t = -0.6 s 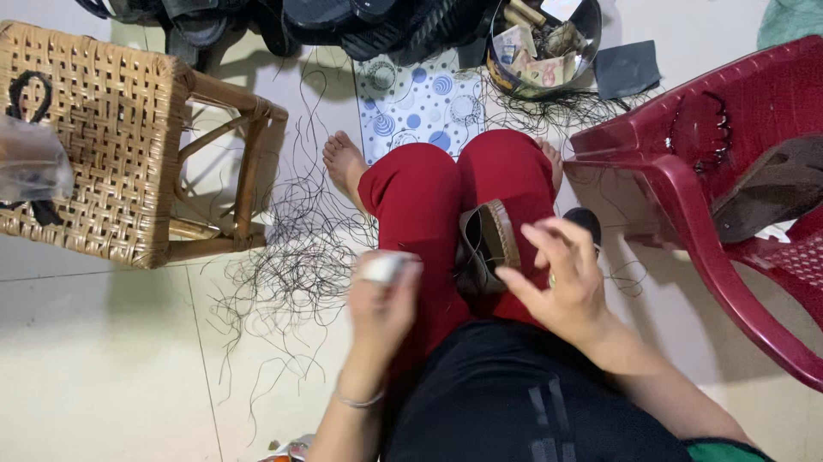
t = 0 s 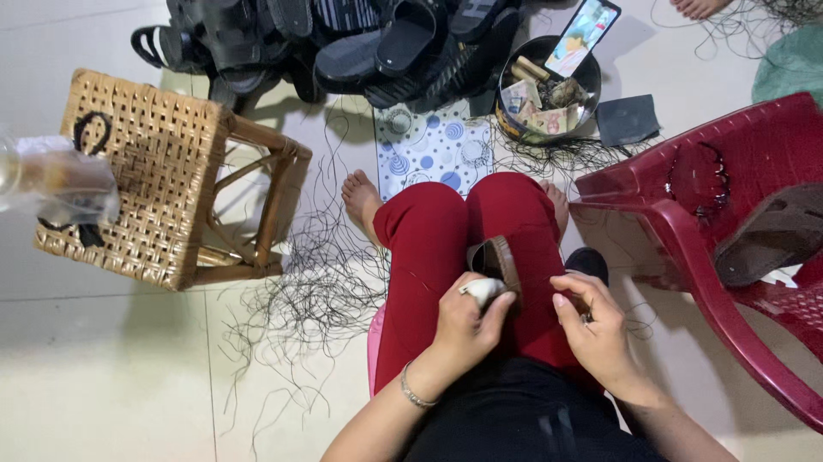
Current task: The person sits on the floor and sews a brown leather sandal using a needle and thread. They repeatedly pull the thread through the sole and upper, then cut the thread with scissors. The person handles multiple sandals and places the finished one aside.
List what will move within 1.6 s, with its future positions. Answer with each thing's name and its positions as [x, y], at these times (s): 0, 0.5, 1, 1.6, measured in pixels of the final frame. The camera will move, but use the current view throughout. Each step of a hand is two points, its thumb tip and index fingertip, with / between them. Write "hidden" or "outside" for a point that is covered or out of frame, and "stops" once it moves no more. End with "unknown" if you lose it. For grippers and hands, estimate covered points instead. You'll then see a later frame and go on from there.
left hand: [509, 294]/[502, 295] [499, 290]/[499, 296] [170, 335]/[183, 349] [500, 289]/[495, 279]
right hand: [560, 297]/[555, 281] [550, 298]/[542, 285] [564, 283]/[555, 272] [564, 280]/[555, 272]

